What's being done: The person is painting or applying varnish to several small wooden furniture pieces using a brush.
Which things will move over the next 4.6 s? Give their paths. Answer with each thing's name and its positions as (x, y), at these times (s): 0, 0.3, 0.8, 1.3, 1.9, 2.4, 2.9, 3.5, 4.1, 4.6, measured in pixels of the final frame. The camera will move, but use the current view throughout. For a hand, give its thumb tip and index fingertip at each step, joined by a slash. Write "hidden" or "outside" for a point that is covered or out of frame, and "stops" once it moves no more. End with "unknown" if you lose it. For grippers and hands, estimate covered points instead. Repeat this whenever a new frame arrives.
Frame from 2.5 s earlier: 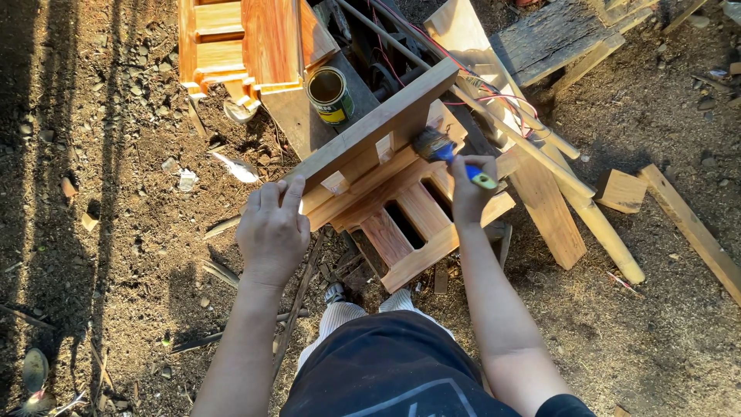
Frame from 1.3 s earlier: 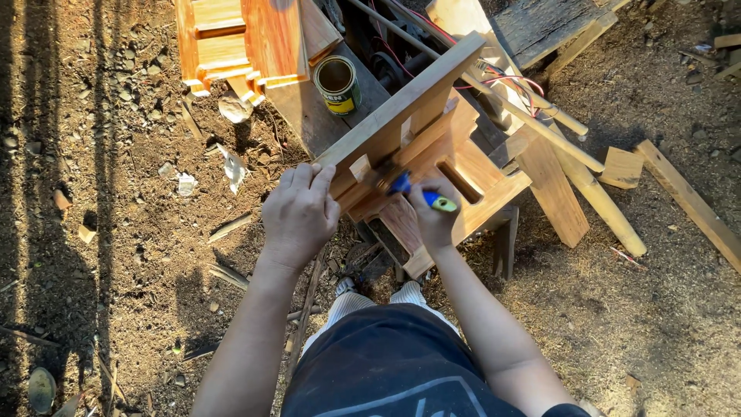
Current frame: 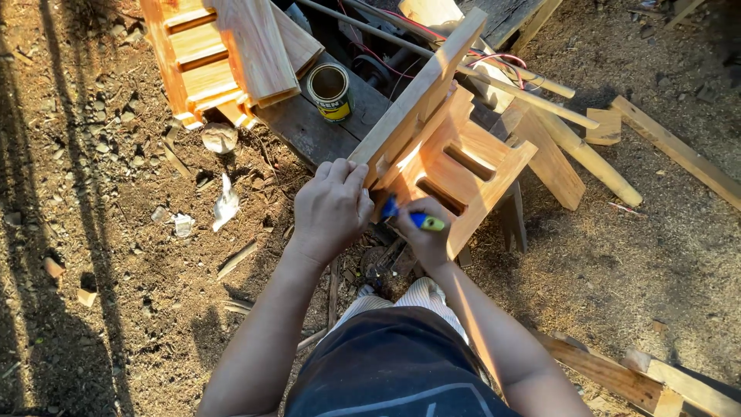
blue-handled paintbrush: (399, 212) (401, 212) (378, 246) (368, 249) (417, 201) (424, 186) (415, 223) (464, 176) (507, 147) (493, 133)
left hand: (363, 191)/(361, 166) (363, 192)/(360, 167) (363, 188)/(363, 168) (365, 187)/(362, 171) (363, 190)/(363, 167) (363, 190)/(362, 165) (359, 186)/(359, 161) (352, 176)/(356, 147) (359, 167)/(358, 150) (362, 175)/(353, 156)
right hand: (399, 215)/(405, 216) (410, 214)/(417, 216) (376, 246)/(383, 246) (362, 254)/(375, 253) (419, 204)/(426, 203) (432, 178)/(439, 173) (435, 222)/(439, 221) (497, 189)/(488, 188) (545, 132)/(535, 137) (518, 110)/(511, 117)

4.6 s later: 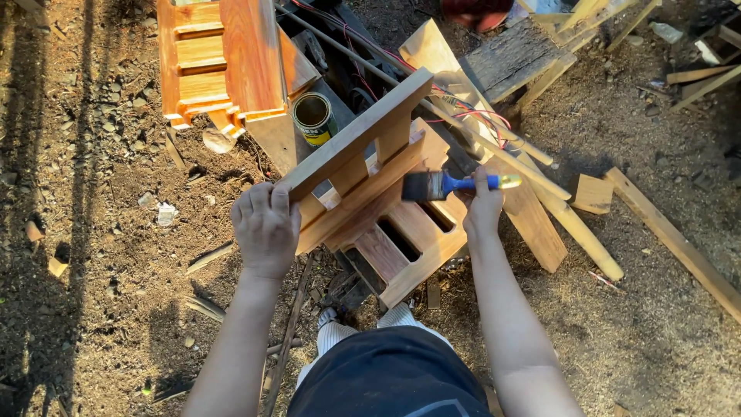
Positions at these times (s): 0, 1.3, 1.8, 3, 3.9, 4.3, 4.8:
blue-handled paintbrush: (454, 184) (420, 199) (419, 186) (491, 241) (436, 234) (404, 245) (439, 216)
pale slatted wooden furniture piece: (376, 195) (387, 189) (365, 192) (386, 212) (383, 216) (385, 212) (396, 216)
left hand: (298, 204)/(285, 187) (295, 200)/(260, 186) (289, 206)/(261, 198) (331, 202)/(315, 178) (322, 215)/(305, 196) (327, 212)/(308, 197) (329, 218)/(312, 200)
right hand: (480, 167)/(474, 172) (430, 168)/(427, 159) (414, 149)/(413, 147) (472, 211)/(478, 219) (437, 242)/(440, 234) (403, 259)/(400, 251) (435, 227)/(432, 221)

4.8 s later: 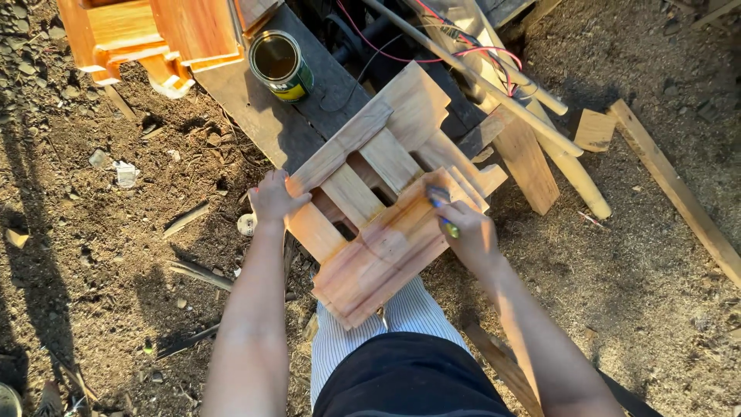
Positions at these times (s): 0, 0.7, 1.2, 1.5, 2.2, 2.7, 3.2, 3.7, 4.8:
blue-handled paintbrush: (441, 207) (425, 217) (368, 287) (429, 235) (416, 269) (470, 230) (463, 231) (390, 302) (463, 266)
pale slatted wooden furniture piece: (388, 199) (377, 196) (380, 203) (373, 209) (374, 212) (381, 208) (381, 210) (391, 207) (367, 219)
left hand: (309, 199)/(286, 179) (293, 246)/(274, 240) (321, 304)/(303, 292) (330, 313)/(305, 296) (349, 325)/(321, 277) (356, 321)/(316, 280) (352, 308)/(330, 293) (324, 294)/(339, 296) (291, 284)/(319, 295)
right hand: (436, 220)/(434, 214) (427, 230)/(422, 225) (374, 285)/(370, 281) (431, 244)/(429, 241) (414, 274)/(413, 273) (475, 246)/(468, 239) (467, 247)/(461, 246) (389, 303)/(391, 297) (459, 275)/(458, 273)

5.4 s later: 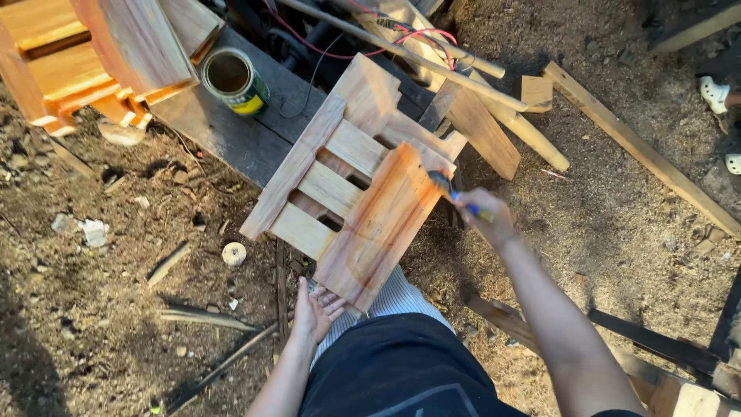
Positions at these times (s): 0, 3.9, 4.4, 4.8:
blue-handled paintbrush: (456, 195) (231, 50) (261, 27) (337, 72)
pale slatted wooden furniture piece: (357, 190) (337, 183) stops
right hand: (462, 210)/(461, 206) (230, 54)/(229, 43) (256, 19)/(263, 15) (349, 65)/(341, 68)

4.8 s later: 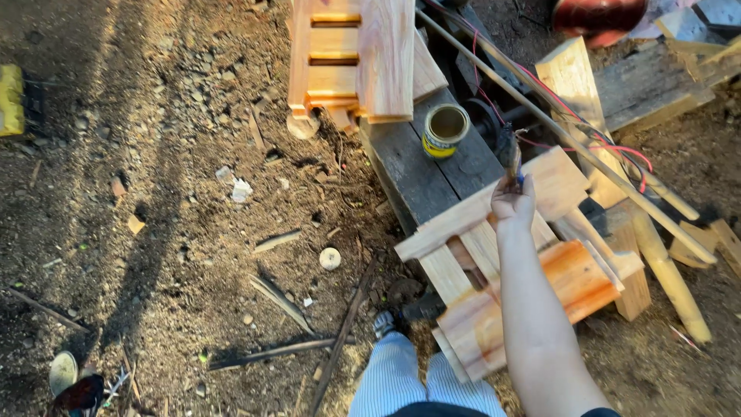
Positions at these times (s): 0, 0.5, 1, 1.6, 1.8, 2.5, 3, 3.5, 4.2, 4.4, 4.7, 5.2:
blue-handled paintbrush: (516, 171) (502, 297) (452, 333) (458, 324) (446, 322) (458, 319) (492, 301) (486, 323) (474, 358) (489, 349) (466, 347) (467, 331)
right hand: (531, 172)/(522, 170) (528, 281)/(522, 281) (457, 330)/(458, 326) (460, 321)/(465, 315) (451, 317)/(455, 311) (462, 312)/(467, 304) (498, 295)/(505, 288) (487, 319)/(492, 315) (477, 356)/(479, 345) (492, 345)/(495, 339) (469, 343)/(471, 338) (467, 326)/(470, 322)

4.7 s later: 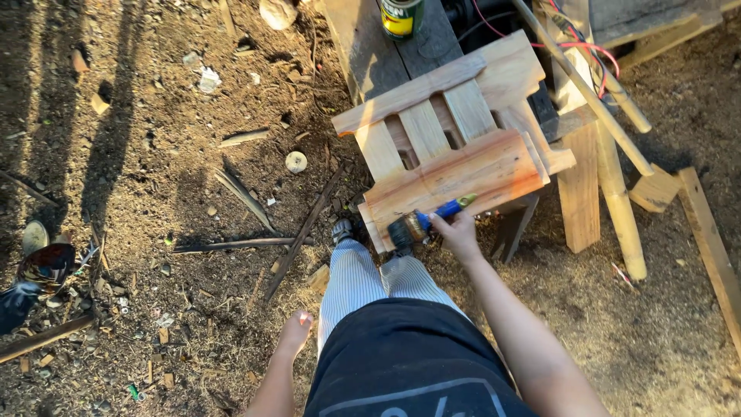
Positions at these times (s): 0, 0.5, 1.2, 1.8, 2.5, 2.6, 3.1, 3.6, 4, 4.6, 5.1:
blue-handled paintbrush: (428, 220) (431, 205) (540, 162) (474, 208) (450, 239) (491, 222) (403, 242) (478, 175) (451, 181) (394, 163) (410, 197)
left hand: (310, 316)/(309, 316) (311, 321)/(312, 321) (309, 326)/(309, 323) (312, 322)/(312, 321) (315, 313)/(315, 310) (314, 313)/(313, 311) (312, 319)/(312, 316) (307, 331)/(306, 329) (318, 306)/(318, 305) (293, 279)/(293, 282) (286, 267)/(288, 270)
right hand: (431, 216)/(434, 213) (432, 199)/(436, 198) (533, 158)/(540, 157) (470, 204)/(474, 207) (451, 238)/(453, 239) (493, 224)/(496, 222) (401, 247)/(404, 243) (473, 164)/(472, 170) (447, 181)/(453, 176) (397, 161)/(391, 156) (414, 204)/(407, 197)

